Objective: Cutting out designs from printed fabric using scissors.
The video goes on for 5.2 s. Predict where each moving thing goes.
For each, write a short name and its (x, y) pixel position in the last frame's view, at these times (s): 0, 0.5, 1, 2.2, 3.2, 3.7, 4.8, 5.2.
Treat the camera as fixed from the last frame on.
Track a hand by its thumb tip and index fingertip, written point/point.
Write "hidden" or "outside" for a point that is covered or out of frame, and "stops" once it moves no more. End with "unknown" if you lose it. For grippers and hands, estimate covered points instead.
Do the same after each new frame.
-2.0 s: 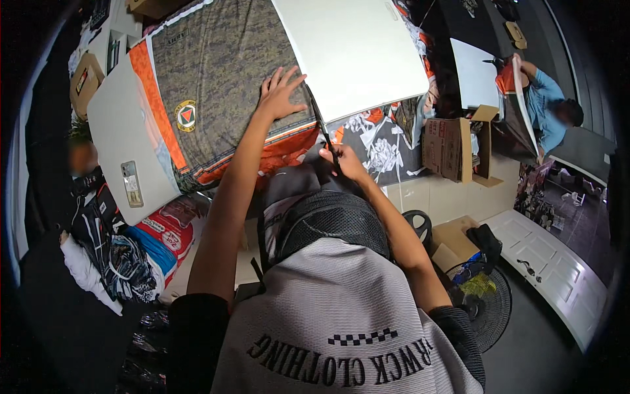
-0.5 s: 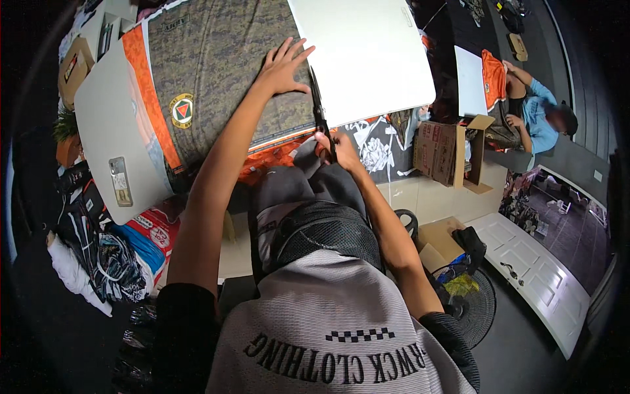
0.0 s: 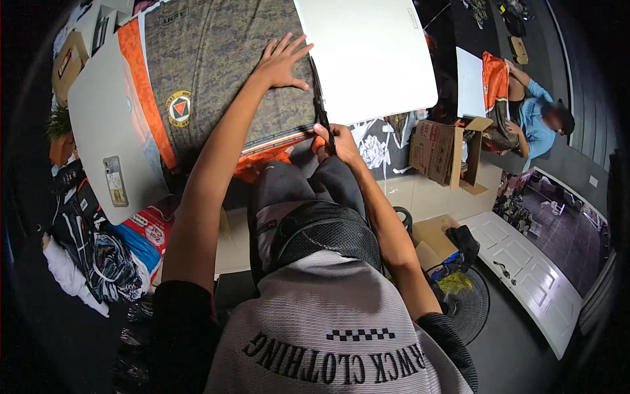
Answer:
large black scissors: (321, 108) (322, 108) (319, 104) hidden (314, 85) (315, 84) (312, 68) (310, 60)

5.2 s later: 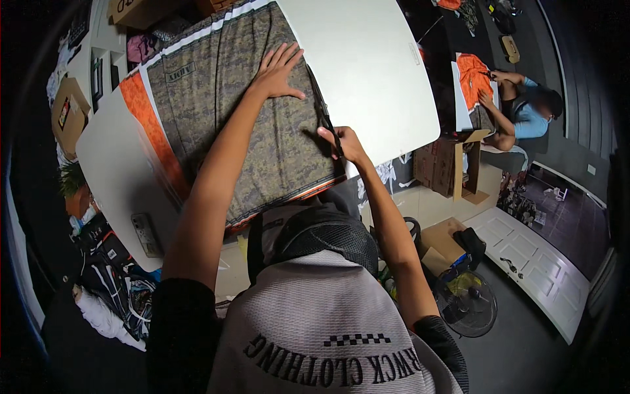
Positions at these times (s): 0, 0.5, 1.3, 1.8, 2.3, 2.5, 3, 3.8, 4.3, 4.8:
large black scissors: (324, 113) (322, 110) (320, 101) (321, 103) (324, 112) (340, 148) (382, 196) (381, 209) (398, 212) hidden
camouflage and orange printed fabric: (232, 113) (232, 113) (232, 113) (232, 113) (232, 113) (229, 113) (232, 114) (228, 133) (217, 130) (226, 137)
right hand: (319, 131)/(331, 147) (318, 129)/(329, 146) (315, 119)/(327, 136) (315, 121)/(326, 138) (320, 132)/(330, 149) (337, 171)/(338, 187) (372, 206)/(364, 220) (378, 220)/(378, 233) (392, 213)/(387, 226) (392, 217)/(381, 224)

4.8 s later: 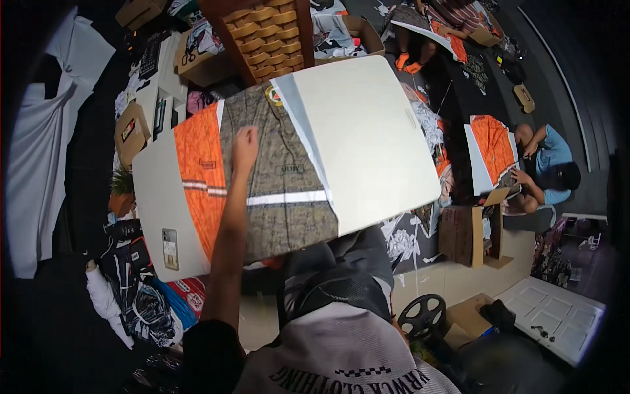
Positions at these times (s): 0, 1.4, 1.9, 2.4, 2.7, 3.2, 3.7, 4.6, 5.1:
large black scissors: hidden (439, 244) (413, 301) (382, 349) (389, 331) (429, 289) (431, 285) (437, 277) (437, 240)
camouflage and orange printed fabric: (254, 185) (277, 169) (291, 166) (303, 168) (285, 167) (273, 167) (277, 170) (298, 173) (290, 170)
left hand: (257, 132)/(257, 130) (334, 73)/(326, 63) (366, 132)/(357, 110) (353, 105)/(344, 83) (305, 219)/(297, 185) (327, 165)/(322, 147) (325, 72)/(320, 56) (382, 235)/(388, 213) (389, 242)/(395, 223)
right hand: (400, 284)/(389, 291) (438, 251)/(436, 264) (411, 319)/(397, 314) (371, 351)/(359, 359) (383, 336)/(369, 345) (426, 292)/(419, 303) (418, 325)/(408, 337) (434, 285)/(423, 298) (436, 247)/(431, 259)

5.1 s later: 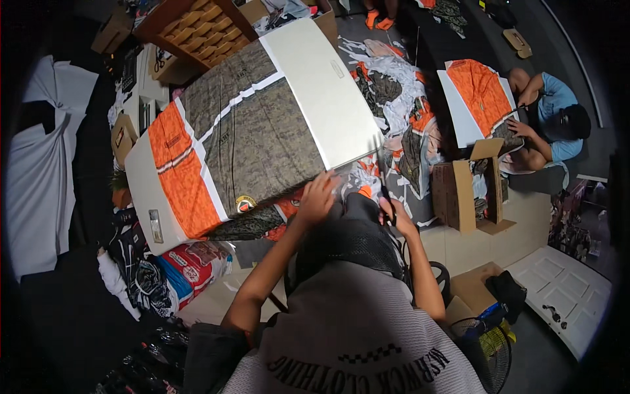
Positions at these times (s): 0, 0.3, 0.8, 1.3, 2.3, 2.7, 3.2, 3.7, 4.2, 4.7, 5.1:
large black scissors: (384, 192) (348, 173) (338, 165) (329, 155) (327, 153) (327, 153) (325, 150) (321, 142) (320, 135) (316, 129) (312, 125)
left hand: (335, 198)/(338, 177) (325, 174)/(326, 155) (331, 173)/(336, 156) (329, 173)/(331, 157) (328, 174)/(333, 156) (328, 174)/(332, 155) (329, 174)/(333, 156) (329, 175)/(333, 157) (329, 175)/(331, 164) stops
right hand: (379, 199)/(381, 214) (347, 197)/(360, 210) (334, 183)/(350, 200) (326, 170)/(339, 191) (323, 166)/(334, 183) (322, 166)/(334, 182) (320, 163)/(332, 180) (317, 155)/(329, 174) (314, 149)/(327, 168) (310, 141)/(325, 161) (308, 137)/(323, 156)

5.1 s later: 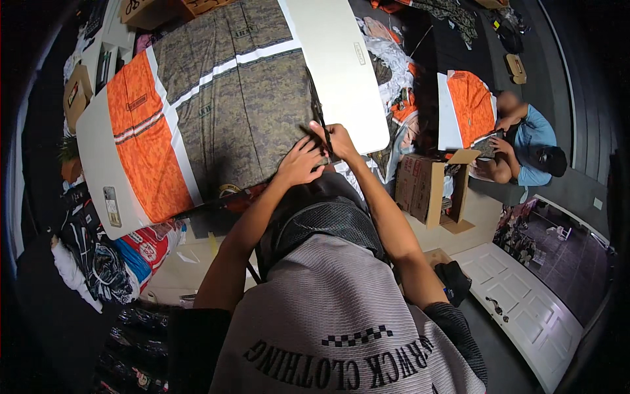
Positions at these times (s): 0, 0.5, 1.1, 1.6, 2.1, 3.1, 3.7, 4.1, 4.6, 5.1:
large black scissors: (319, 110) (318, 106) (316, 99) (316, 96) (314, 91) (325, 86) (342, 58) stops
left hand: (323, 166)/(324, 155) (322, 166)/(327, 152) (322, 169)/(330, 152) (322, 172)/(332, 153) (322, 173)/(332, 154) (297, 92)/(298, 76) (299, 73)/(292, 48) stops
right hand: (311, 124)/(324, 147) (310, 119)/(321, 144) (309, 112)/(321, 136) (307, 109)/(319, 131) (306, 106)/(319, 128) (331, 101)/(347, 118) (367, 68)/(380, 63) (367, 60)/(378, 55) stops

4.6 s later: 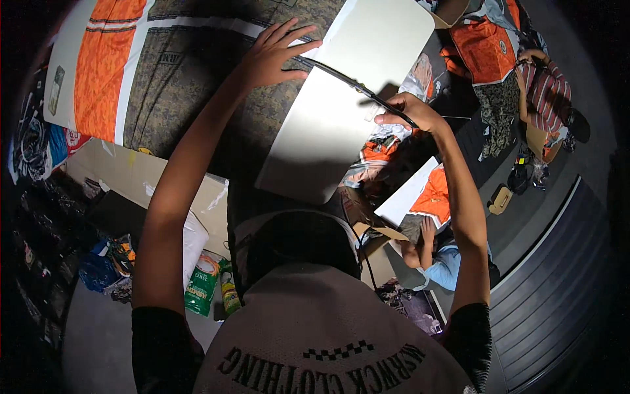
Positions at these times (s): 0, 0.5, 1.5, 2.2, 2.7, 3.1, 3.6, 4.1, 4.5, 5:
large black scissors: (361, 89) (360, 89) (359, 90) (302, 122) (284, 112) (289, 106) (290, 106) (293, 104) stops
left hand: (302, 72)/(321, 42) (301, 74)/(321, 43) (302, 74)/(322, 43) (302, 67)/(315, 38) (300, 50)/(322, 48) (302, 55)/(325, 51) (303, 56)/(330, 49) (306, 55)/(323, 26) (302, 57)/(317, 23) (301, 58)/(318, 23)
right hand: (376, 121)/(393, 124) (376, 121)/(394, 126) (374, 124)/(394, 128) (290, 146)/(290, 171) (262, 126)/(256, 153) (266, 122)/(260, 151) (263, 122)/(259, 148) (266, 120)/(260, 144) (268, 119)/(265, 142) (269, 119)/(266, 143)

